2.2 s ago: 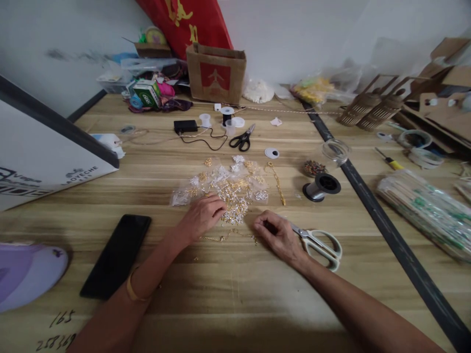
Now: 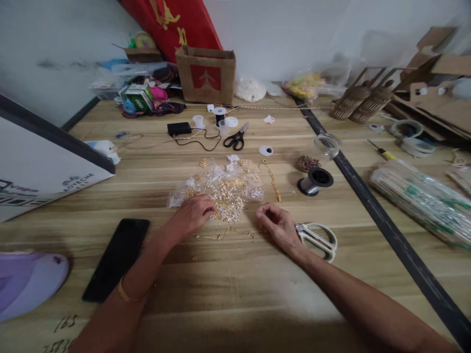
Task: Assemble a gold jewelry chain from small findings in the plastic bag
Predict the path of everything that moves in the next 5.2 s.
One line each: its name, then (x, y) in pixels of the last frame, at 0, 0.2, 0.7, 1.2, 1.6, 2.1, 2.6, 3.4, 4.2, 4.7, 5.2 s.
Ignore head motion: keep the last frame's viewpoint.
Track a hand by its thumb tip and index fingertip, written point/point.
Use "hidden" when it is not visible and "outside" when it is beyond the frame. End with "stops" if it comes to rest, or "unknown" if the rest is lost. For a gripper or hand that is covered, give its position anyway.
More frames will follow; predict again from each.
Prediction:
left hand: (213, 210)/(214, 215) (211, 209)/(212, 215) (207, 208)/(208, 213) (211, 209)/(212, 215) (219, 212)/(218, 216) (216, 209)/(217, 213) (218, 211)/(217, 215) (219, 211)/(221, 213) (224, 214)/(226, 218) (222, 212)/(229, 213) (232, 214)/(235, 217)

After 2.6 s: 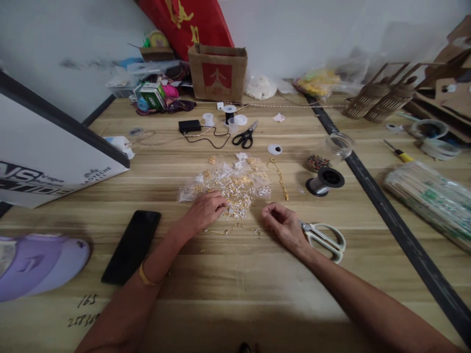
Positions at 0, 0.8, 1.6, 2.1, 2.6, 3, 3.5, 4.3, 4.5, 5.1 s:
left hand: (225, 206)/(225, 211) (227, 207)/(229, 208) (232, 209)/(233, 214) (230, 208)/(236, 209) (239, 210)/(242, 213) (240, 207)/(240, 210) (245, 203)/(244, 207) (243, 203)/(242, 207) (239, 202)/(240, 205) (245, 212)/(243, 213)

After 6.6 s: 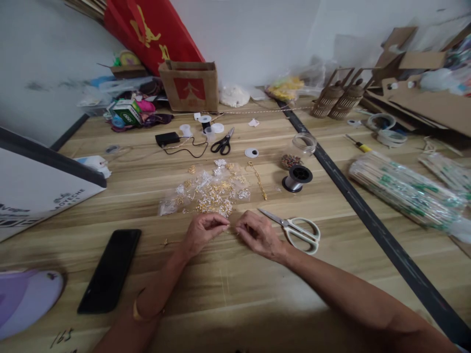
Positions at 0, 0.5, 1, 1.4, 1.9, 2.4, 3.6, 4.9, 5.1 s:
left hand: (229, 229)/(229, 226) (230, 230)/(230, 228) (230, 230)/(231, 229) (229, 229)/(230, 228) (231, 230)/(231, 228) (233, 231)/(233, 230) (231, 231)/(230, 232) (236, 232)/(238, 234) (235, 231)/(236, 233)
right hand: (239, 229)/(238, 233) (238, 230)/(237, 234) (238, 230)/(236, 234) (238, 230)/(236, 234) (238, 230)/(236, 234) (238, 231)/(236, 235) (236, 232)/(235, 236) (238, 236)/(234, 221) (240, 235)/(238, 229)

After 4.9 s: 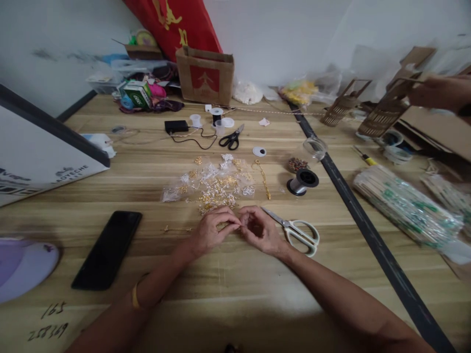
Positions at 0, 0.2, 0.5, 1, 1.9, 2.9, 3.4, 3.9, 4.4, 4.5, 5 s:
left hand: (241, 226)/(241, 227) (240, 225)/(240, 226) (241, 228)/(241, 230) (240, 227)/(240, 228) (243, 239)/(240, 243) (231, 214)/(232, 217) (231, 216)/(236, 217) (237, 228)/(234, 231) (228, 225)/(226, 228) (222, 217)/(223, 220) (221, 225)/(224, 226)
right hand: (241, 230)/(239, 214) (245, 229)/(242, 223) (249, 219)/(248, 220) (245, 227)/(244, 225) (253, 208)/(255, 211) (251, 209)/(253, 213) (249, 213)/(250, 216) (250, 211)/(251, 215) (246, 215)/(247, 218) (245, 216)/(246, 220) (240, 223)/(241, 227)

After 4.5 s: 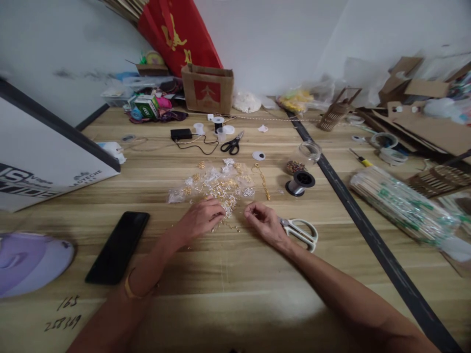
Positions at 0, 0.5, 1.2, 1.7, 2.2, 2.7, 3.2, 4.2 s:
thin wire strand with gold beads: (235, 228) (235, 229) (239, 234) (234, 241) (236, 236) stops
left hand: (224, 215)/(226, 218) (223, 223)/(227, 224) (233, 216)/(231, 221) (205, 216)/(207, 218) (198, 208)/(199, 209) (207, 206)/(209, 210) (209, 207)/(210, 210) (208, 199)/(206, 196)
right hand: (246, 214)/(247, 217) (241, 221)/(242, 225) (245, 232)/(245, 237) (237, 241)/(238, 245) (237, 237)/(241, 240) stops

